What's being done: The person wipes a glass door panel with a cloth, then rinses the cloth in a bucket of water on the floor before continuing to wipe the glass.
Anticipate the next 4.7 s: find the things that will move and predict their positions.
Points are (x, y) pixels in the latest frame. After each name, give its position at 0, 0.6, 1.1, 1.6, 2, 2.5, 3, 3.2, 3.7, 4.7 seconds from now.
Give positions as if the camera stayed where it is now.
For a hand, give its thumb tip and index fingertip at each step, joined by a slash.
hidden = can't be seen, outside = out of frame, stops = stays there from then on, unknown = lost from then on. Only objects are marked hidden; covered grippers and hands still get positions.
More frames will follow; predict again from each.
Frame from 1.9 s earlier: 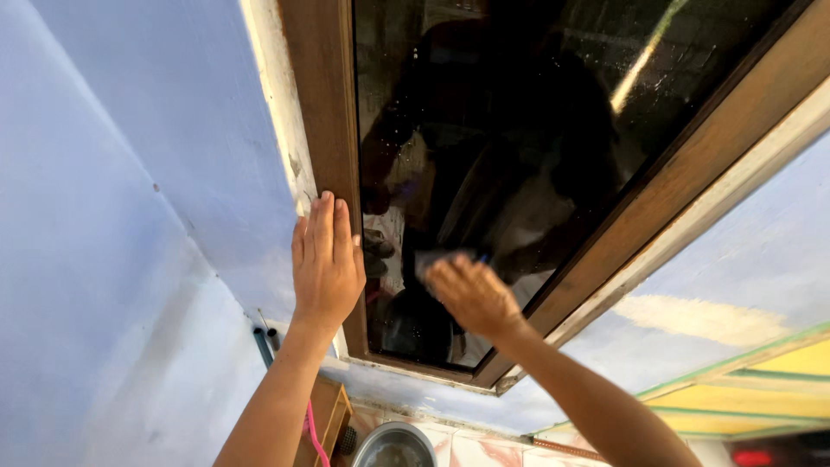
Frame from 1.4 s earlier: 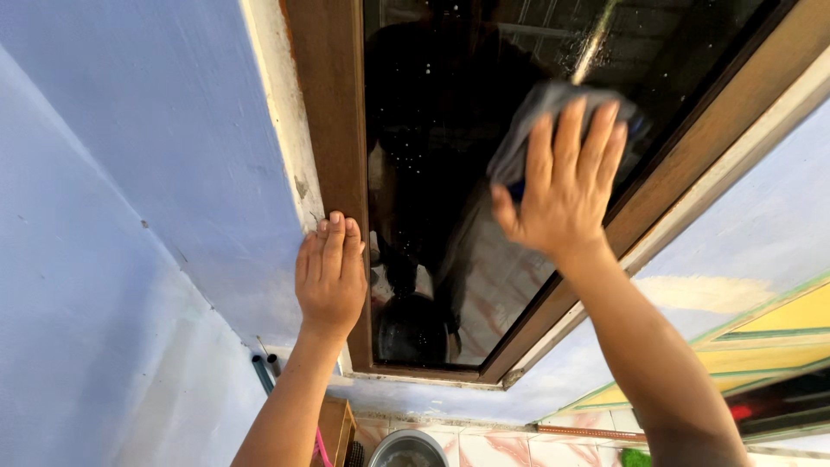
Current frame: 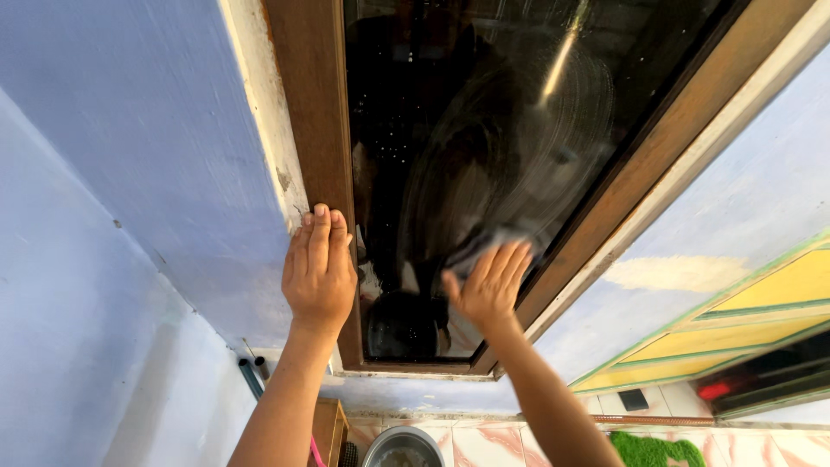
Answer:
gray and blue cloth: (489, 256) (427, 223) outside (392, 145) (394, 296) (427, 212) (482, 250) (461, 297) (480, 291) hidden
left hand: (347, 229)/(338, 214) (335, 204)/(328, 200) (336, 161)/(309, 124) (330, 172)/(308, 133) (338, 223)/(324, 187) (332, 234)/(323, 205) (330, 238)/(320, 210) (336, 240)/(322, 216) (335, 242)/(321, 218) (323, 94)/(287, 32)
right hand: (446, 276)/(495, 240) (409, 268)/(398, 224) (486, 31)/outside (360, 206)/(364, 146) (396, 318)/(380, 301) (408, 247)/(406, 207) (446, 262)/(496, 250) (430, 306)/(481, 304) (451, 283)/(491, 301) unknown

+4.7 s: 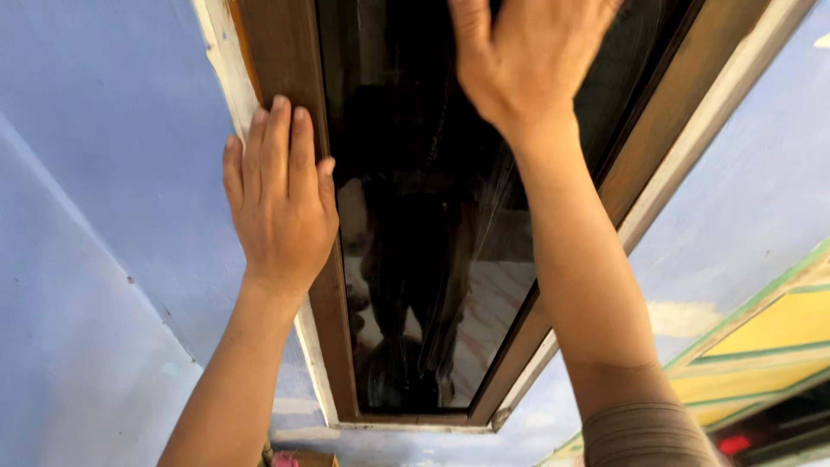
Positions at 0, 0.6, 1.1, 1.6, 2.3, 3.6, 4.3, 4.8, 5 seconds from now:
gray and blue cloth: hidden (530, 7) (367, 29) (401, 246) (403, 355) (447, 196) (429, 376) (435, 377) (440, 328)
left hand: (328, 158)/(301, 114) (305, 106)/(278, 65) (310, 138)/(287, 89) (330, 286)/(325, 261) (348, 363)/(348, 337) (346, 385)/(342, 357) (352, 380)/(349, 356) stops

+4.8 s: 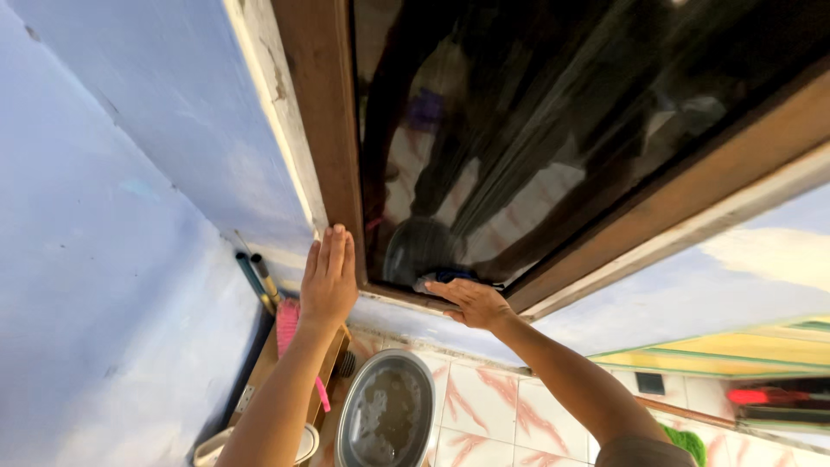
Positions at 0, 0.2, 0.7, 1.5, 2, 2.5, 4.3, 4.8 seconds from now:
gray and blue cloth: (447, 280) (472, 224) hidden (749, 55) (498, 277) (482, 294) hidden hidden
left hand: (344, 262)/(346, 234) (348, 263)/(342, 225) (373, 68)/outside (375, 150)/(326, 74) (366, 194)/(339, 146) (364, 200)/(338, 154) unknown
right hand: (443, 311)/(428, 285) (454, 267)/(447, 231) unknown

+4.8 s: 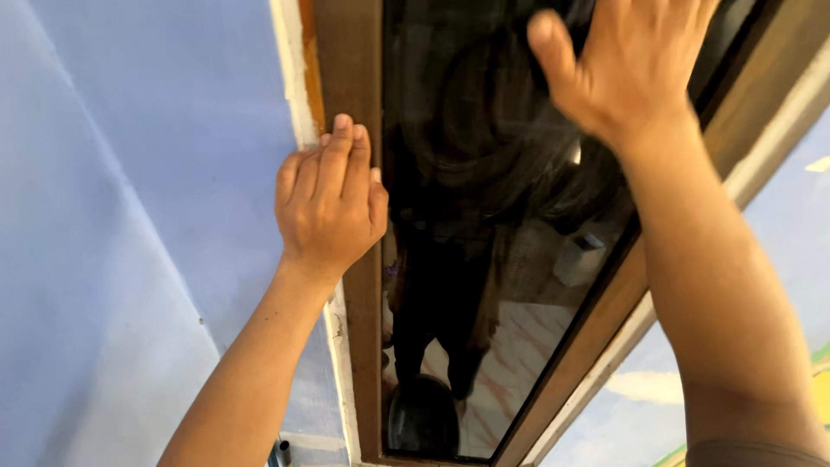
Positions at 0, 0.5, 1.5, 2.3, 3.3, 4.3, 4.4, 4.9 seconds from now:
gray and blue cloth: (404, 62) (397, 81) (450, 216) hidden hidden (400, 57) (436, 118) (418, 356)
left hand: (369, 167)/(357, 127) (353, 192)/(353, 141) (364, 200)/(348, 153) outside outside (351, 193)/(350, 148) (347, 215)/(347, 171) (356, 317)/(358, 285)

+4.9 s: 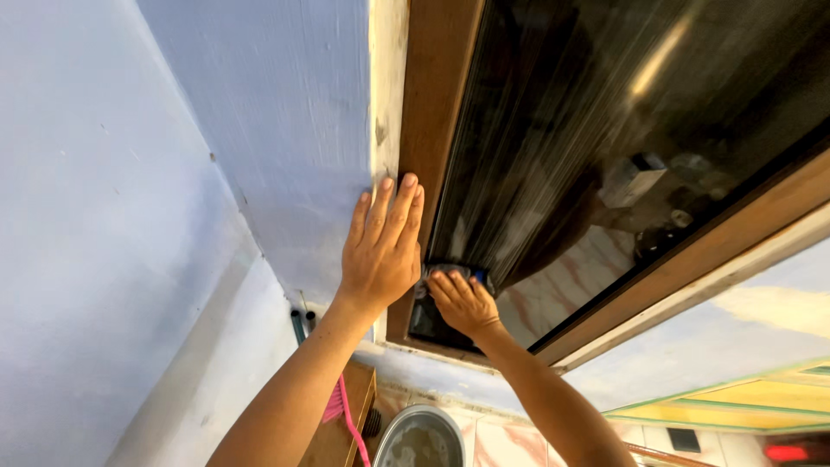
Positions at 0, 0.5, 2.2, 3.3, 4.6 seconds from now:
gray and blue cloth: (456, 279) (448, 329) hidden (484, 348) hidden
left hand: (408, 226)/(417, 186) (401, 254)/(410, 226) outside (421, 246)/(405, 205) outside
right hand: (436, 293)/(430, 277) (441, 345)/(423, 331) unknown

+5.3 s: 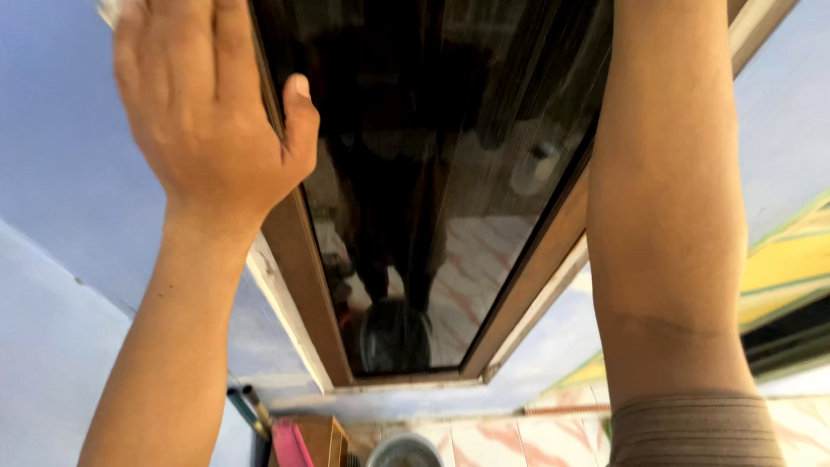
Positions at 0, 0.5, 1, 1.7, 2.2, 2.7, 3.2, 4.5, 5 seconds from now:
gray and blue cloth: hidden (513, 233) (465, 339) (436, 338) (398, 279) (430, 388) (475, 392) (396, 251) (394, 195)
left hand: (293, 84)/outside (337, 264)/(303, 220) (346, 302)/(322, 268) (338, 308)/(323, 274) (326, 341)/(308, 299) (395, 392)/(381, 370) (446, 366)/(451, 365) (299, 213)/(269, 181) (301, 212)/(275, 181)

